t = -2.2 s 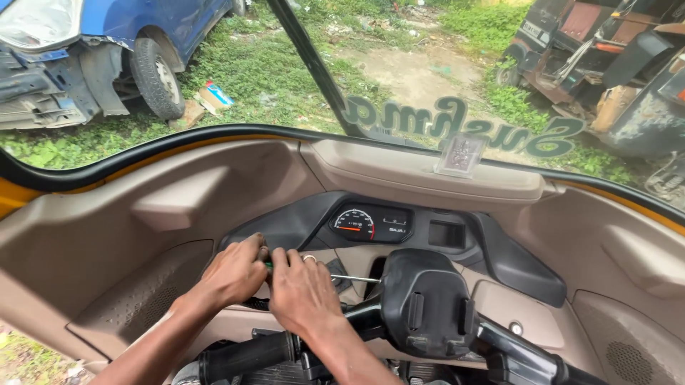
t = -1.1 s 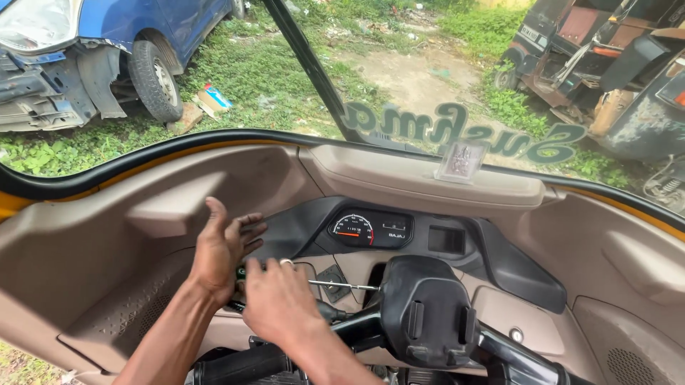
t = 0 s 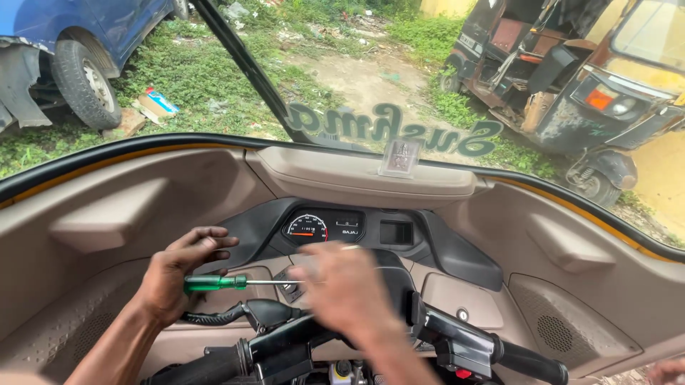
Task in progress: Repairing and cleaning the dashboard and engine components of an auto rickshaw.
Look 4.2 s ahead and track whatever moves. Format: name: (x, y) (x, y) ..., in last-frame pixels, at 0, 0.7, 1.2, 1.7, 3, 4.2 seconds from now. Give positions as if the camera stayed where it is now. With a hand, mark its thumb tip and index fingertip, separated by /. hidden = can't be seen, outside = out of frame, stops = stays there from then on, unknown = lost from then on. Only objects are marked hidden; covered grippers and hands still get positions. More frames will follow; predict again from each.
green-handled screwdriver: (244, 282) (258, 287) (257, 289) (257, 281) (266, 287) (250, 279)
left hand: (195, 229)/(221, 231) (243, 289)/(241, 280) (227, 290)/(246, 281) (240, 294)/(240, 277) (178, 229)/(216, 227) (118, 220)/(217, 226)
right hand: (292, 272)/(305, 253) (411, 283)/(420, 277) (379, 276)/(375, 261) (383, 278)/(384, 262) (201, 292)/(208, 279) (196, 264)/(211, 273)

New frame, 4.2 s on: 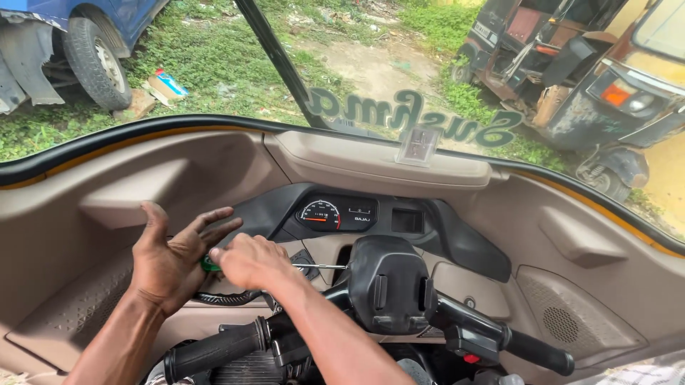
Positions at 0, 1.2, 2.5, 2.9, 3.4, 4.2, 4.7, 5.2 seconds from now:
left hand: (133, 201)/(229, 211) (179, 207)/(225, 219) (221, 251)/(223, 246) (226, 231)/(215, 276) (226, 253)/(223, 256) (219, 241)/(227, 260) (226, 253)/(227, 258) (236, 246)/(235, 273)
right hand: (209, 248)/(222, 258) (223, 249)/(232, 262) (235, 262)/(250, 258) (245, 261)/(256, 255) (251, 261)/(256, 256) (252, 260)/(255, 260) (253, 257)/(258, 259) (249, 262)/(256, 260)

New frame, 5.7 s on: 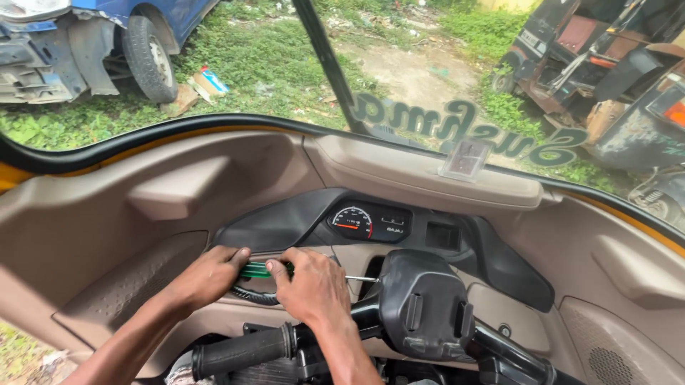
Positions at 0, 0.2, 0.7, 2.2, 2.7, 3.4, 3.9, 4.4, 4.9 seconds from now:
green-handled screwdriver: (280, 271) (284, 269) (280, 266) (289, 262) (291, 263) (293, 260) (306, 266) (323, 218) (389, 216)
left hand: (246, 249)/(243, 269) (249, 243)/(246, 275) (252, 245)/(241, 273) (262, 244)/(253, 258) (264, 240)/(262, 248) (265, 254)/(261, 255) (286, 238)/(278, 250) (270, 195)/(291, 209) (388, 283)/(383, 271)
right hand: (271, 260)/(284, 264) (269, 270)/(278, 261) (265, 271)/(278, 261) (277, 254)/(289, 256) (271, 270)/(292, 256) (309, 268)/(312, 261) (340, 277)/(331, 264) (351, 250)/(345, 240) (423, 242)/(418, 231)

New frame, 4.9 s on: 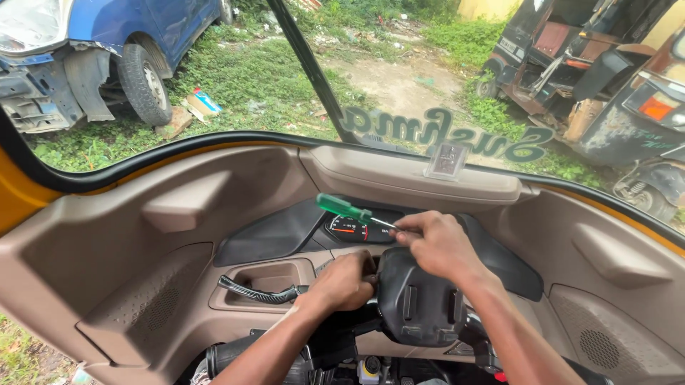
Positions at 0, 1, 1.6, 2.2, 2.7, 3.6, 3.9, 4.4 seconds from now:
green-handled screwdriver: (368, 217) (444, 254) (475, 322) (434, 375) (495, 284) (464, 235) (456, 234) (470, 237)
black handlebar cover with phone holder: (421, 296) (421, 296) (421, 296) (421, 296) (421, 296) (411, 272) (410, 266) (395, 300)
black rickshaw handlebar: (362, 319) (355, 319) (362, 303) (349, 275) (340, 260) stops
left hand: (372, 281)/(368, 270) (354, 298)/(329, 287) (327, 346)/(313, 270) (290, 294)/(316, 231) (402, 238)/(386, 236) (417, 236)/(405, 261) (420, 243)/(403, 262) (417, 272)/(391, 249)
right hand: (401, 239)/(396, 229) (450, 263)/(463, 267) (499, 341)/(489, 352) outside (490, 287)/(475, 293) (446, 231)/(438, 236) (438, 231)/(429, 238) (448, 243)/(444, 242)

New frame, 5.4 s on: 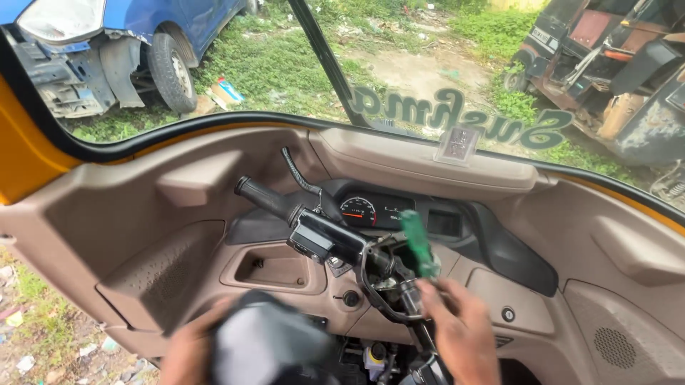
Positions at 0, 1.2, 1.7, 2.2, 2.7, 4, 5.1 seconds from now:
black rickshaw handlebar: (375, 262) (375, 261) (379, 260) (375, 259) (356, 247) (360, 257) (362, 252)
white cleaning cloth: hidden hidden hidden hidden (379, 223) (346, 277) (347, 268)
left hand: (224, 303)/(238, 298) (250, 223)/(262, 174) (254, 218)/(257, 207) (248, 220)/(246, 213) (247, 219)/(246, 213) (342, 205)/(333, 210) (338, 202)/(330, 208)

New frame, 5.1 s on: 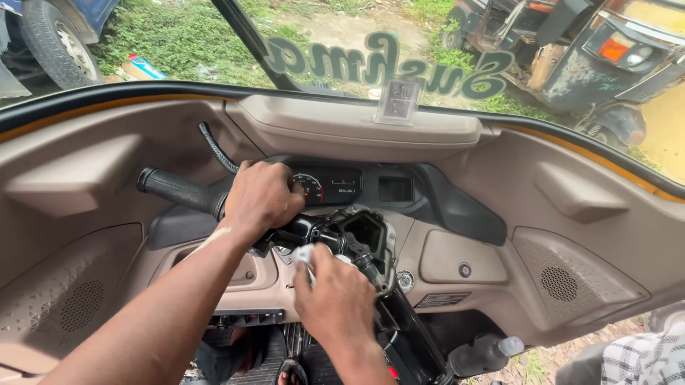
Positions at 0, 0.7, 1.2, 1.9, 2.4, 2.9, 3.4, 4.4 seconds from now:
white cleaning cloth: (310, 258) (327, 273) (322, 256) (344, 264) (385, 266) (380, 261) (388, 250) (377, 239)
right hand: (302, 262)/(316, 266) (319, 280)/(333, 284) (316, 270)/(329, 271) (326, 274)/(345, 275) (391, 259)/(395, 265) (384, 243)/(394, 260) (388, 247)/(404, 250) (389, 229)/(390, 225)

